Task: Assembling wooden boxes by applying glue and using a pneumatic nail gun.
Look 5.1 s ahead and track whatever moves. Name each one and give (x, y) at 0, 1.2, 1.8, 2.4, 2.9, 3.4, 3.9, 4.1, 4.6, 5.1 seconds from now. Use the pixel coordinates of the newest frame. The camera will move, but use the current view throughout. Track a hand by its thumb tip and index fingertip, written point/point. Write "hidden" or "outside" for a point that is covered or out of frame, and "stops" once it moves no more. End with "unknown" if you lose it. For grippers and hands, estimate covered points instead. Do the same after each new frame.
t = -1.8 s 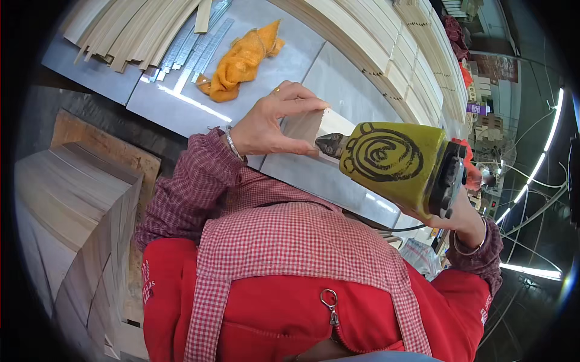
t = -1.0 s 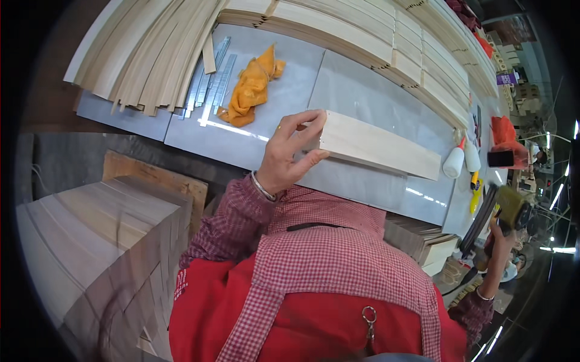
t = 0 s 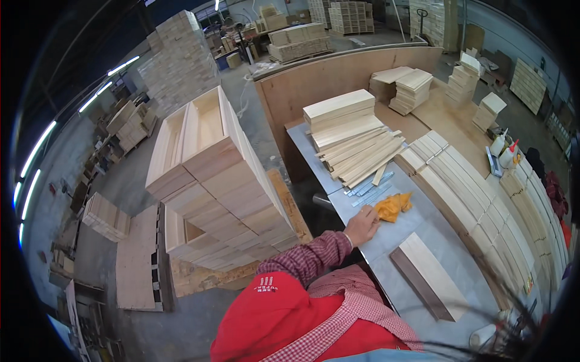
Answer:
rectangular wooden box frame: (428, 277) (421, 271) (419, 274) (425, 272) (427, 271) (427, 271) (428, 270) (426, 271) (425, 272) (429, 260)
white glue bottle with red nozzle: (483, 336) (483, 336) (483, 336) (486, 328) (486, 335) (477, 298) (475, 324) (462, 324) (475, 308) (478, 298)
left hand: (376, 225)/(377, 218) (386, 238)/(386, 242) (382, 234)/(385, 237) (378, 230)/(381, 233) (381, 235)/(382, 236) (385, 242)/(389, 239) (384, 257)/(395, 241) (389, 251)/(396, 236) (414, 219)/(399, 232) (391, 237)/(393, 232)
right hand: outside (451, 308)/(442, 319) (453, 310)/(442, 313) (478, 332)/(491, 336) (477, 338)/(491, 336) (483, 301)/(490, 294) (486, 326)/(482, 316) (482, 329)/(477, 315) (489, 309)/(480, 303) (486, 299)/(488, 291)

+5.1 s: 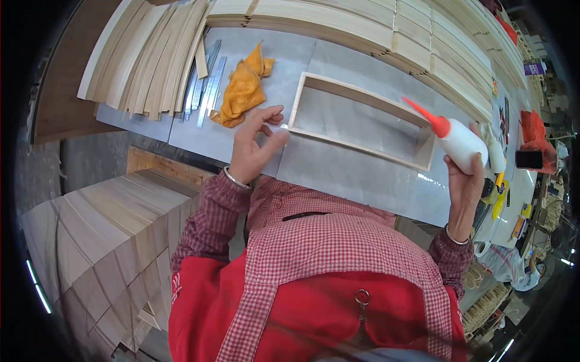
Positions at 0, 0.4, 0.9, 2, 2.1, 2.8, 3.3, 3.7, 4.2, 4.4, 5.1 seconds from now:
rectangular wooden box frame: (362, 121) (342, 111) (341, 108) (359, 123) (362, 122) (366, 128) (365, 128) (366, 127) (365, 123) (357, 113) (362, 116)
white glue bottle with red nozzle: (460, 145) (386, 126) (379, 119) (404, 84) (420, 96) (476, 150) (481, 166) (475, 194) (455, 189) (402, 148) (417, 158)
left hand: (283, 123)/(282, 111) (299, 138)/(295, 115) (300, 136)/(297, 116) (297, 139)/(295, 120) (296, 139)/(294, 120) (286, 136)/(285, 121) (283, 134)/(280, 120) (281, 132)/(278, 118) (288, 131)/(287, 118) (295, 132)/(294, 116) (296, 133)/(295, 117)
right hand: (476, 151)/(468, 129) (403, 126)/(408, 95) (394, 119)/(403, 92) (417, 84)/(425, 69) unknown

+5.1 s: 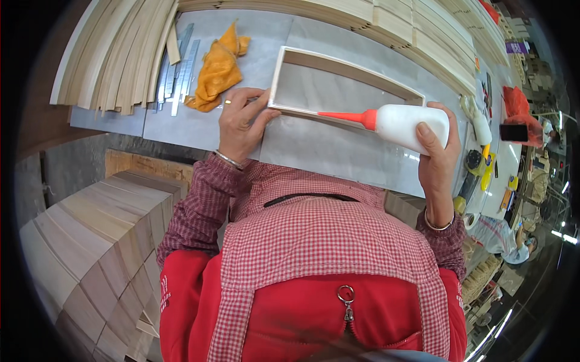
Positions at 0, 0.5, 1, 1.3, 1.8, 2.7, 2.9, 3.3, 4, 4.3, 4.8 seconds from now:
rectangular wooden box frame: (344, 89) (351, 100) (348, 100) (345, 97) (353, 87) stops
white glue bottle with red nozzle: (408, 126) (458, 168) (473, 175) (483, 144) (465, 133) (470, 136) stops
thin flat wooden panel: hidden hidden hidden hidden hidden hidden hidden (435, 257) (476, 235) (406, 150) (372, 127)
left hand: (275, 110)/(273, 94) (264, 113)/(262, 98) (251, 111)/(247, 97) (247, 114)/(242, 98) (178, 66)/(165, 52) (107, 60)/(110, 48) (175, 37)/(173, 37) (359, 97)/(334, 100) (382, 134)/(390, 126) (412, 207)/(449, 169) (369, 175)/(402, 132)
right hand: (419, 126)/(431, 104) (461, 170)/(470, 158) (476, 178)/(480, 172) (486, 150)/(485, 155) (459, 137)/(471, 136) (455, 167)/(462, 160) (458, 211)/(463, 210) (432, 241)/(434, 249) (458, 233)/(464, 239) (417, 206)/(435, 175) (405, 156)/(400, 138)

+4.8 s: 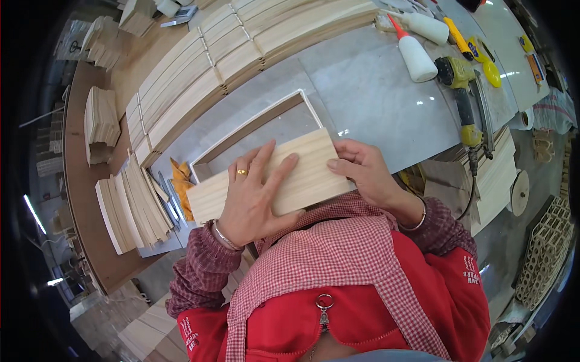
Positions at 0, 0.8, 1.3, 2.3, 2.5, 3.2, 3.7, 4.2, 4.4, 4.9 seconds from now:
thin flat wooden panel: (270, 178) (263, 131) (269, 133) (276, 129) (275, 128) (278, 128) (276, 128) (272, 129) (273, 131) (268, 135)
left hand: (302, 211)/(300, 158) (295, 153)/(301, 107) (296, 161)/(298, 116) (295, 161)/(298, 115) (293, 160)/(299, 115) (302, 159)/(302, 111) (310, 155)/(306, 110) (310, 160)/(303, 115) (309, 157)/(303, 112) (310, 152)/(302, 108)
right hand: (330, 169)/(320, 152) (339, 142)/(330, 132) (335, 147)/(329, 134) (335, 148)/(329, 135) (333, 149)/(329, 135) (337, 156)/(327, 138) (333, 150)/(328, 135) (333, 160)/(329, 141) (332, 157)/(329, 139) (401, 126)/(401, 106)

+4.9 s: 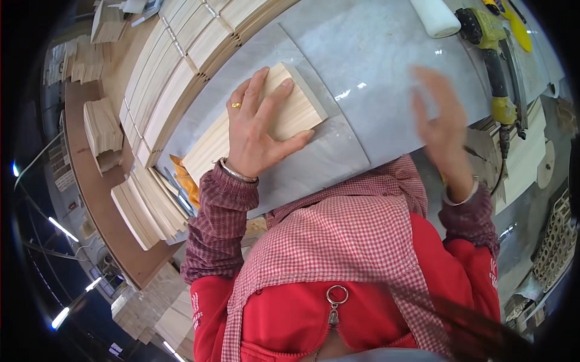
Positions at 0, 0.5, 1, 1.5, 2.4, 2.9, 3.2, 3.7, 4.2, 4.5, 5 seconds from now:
yellow-green pneumatic nail gun: (494, 59) (492, 40) (484, 64) (371, 36) (349, 19) (345, 22) (361, 40) (370, 59) (406, 109) (403, 113) (393, 114)
thin flat wooden panel: (256, 122) (252, 132) (264, 113) (262, 128) (256, 132) stops
left hand: (310, 133)/(292, 83) (323, 119)/(303, 81) (335, 107)/(315, 76) (329, 115)/(308, 78) (328, 118)/(304, 80) (326, 120)/(304, 78) (328, 119)/(304, 84) unknown
right hand: (420, 97)/(419, 72) (493, 69)/(504, 46) (487, 107)/(488, 93) (384, 92)/(399, 69) (379, 66)/(367, 27) (380, 59)/(364, 31) (398, 83)/(384, 55) (410, 105)/(395, 76) (417, 170)/(420, 138) (413, 175)/(416, 140) (405, 177)/(408, 149)

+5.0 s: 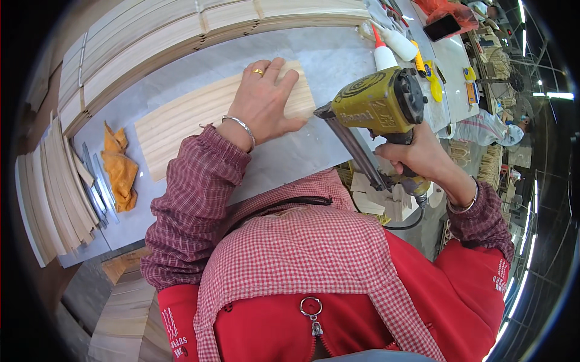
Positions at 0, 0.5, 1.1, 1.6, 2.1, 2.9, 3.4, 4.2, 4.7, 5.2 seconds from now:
yellow-green pneumatic nail gun: (381, 113) (384, 112) (342, 127) (317, 134) (308, 135) (261, 53) (255, 58) (164, 65) (168, 70) (188, 93)
thin flat wooden panel: (225, 116) (227, 115) (224, 116) (219, 117) (219, 117) (214, 121) (208, 127) (209, 121) (208, 124) (218, 136)
left hand: (297, 116)/(294, 78) (209, 152)/(204, 98) (207, 147)/(204, 98) (211, 144)/(204, 100) (213, 143)/(204, 102) (221, 148)/(206, 105) (224, 148)/(213, 127) (228, 152)/(219, 135) stops
right hand: (384, 153)/(380, 139) (387, 150)/(380, 137) (344, 173)/(343, 152) (322, 181)/(319, 156) (322, 180)/(316, 150) (274, 97)/(280, 87) (275, 99)/(271, 84) (189, 102)/(181, 70) (193, 105)/(185, 72) (224, 120)/(198, 106)

